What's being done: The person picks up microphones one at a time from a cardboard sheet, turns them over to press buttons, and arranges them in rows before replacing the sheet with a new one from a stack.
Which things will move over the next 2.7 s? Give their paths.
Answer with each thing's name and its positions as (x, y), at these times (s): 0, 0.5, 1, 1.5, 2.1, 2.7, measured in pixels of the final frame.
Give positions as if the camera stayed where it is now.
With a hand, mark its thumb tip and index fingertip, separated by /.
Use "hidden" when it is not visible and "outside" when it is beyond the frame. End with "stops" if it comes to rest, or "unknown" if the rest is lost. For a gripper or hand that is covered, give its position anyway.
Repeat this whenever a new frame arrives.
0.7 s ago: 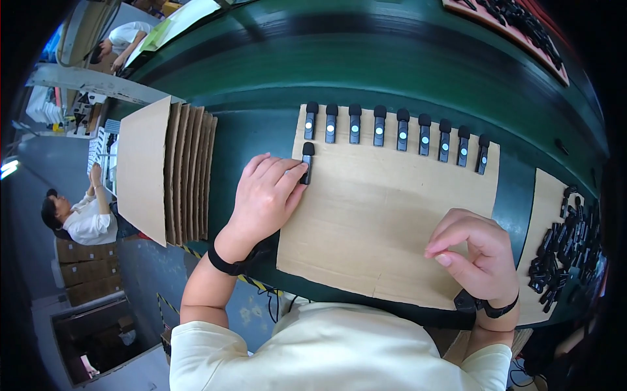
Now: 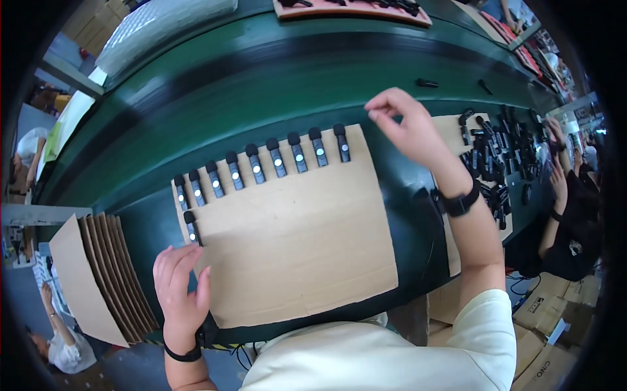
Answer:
small black microphone: (427, 83) (420, 86) (389, 252) (284, 337) (265, 333) (251, 358)
left hand: (202, 270)/(196, 253) (223, 290)/(218, 278) (239, 296)/(234, 285) (292, 322)/(282, 297) (280, 319)/(269, 301) (263, 323)/(255, 298)
right hand: (375, 117)/(372, 107) (420, 93)/(421, 83) (383, 251)/(382, 229) (311, 309)/(301, 299) (299, 310)/(295, 295) (314, 320)/(306, 322)

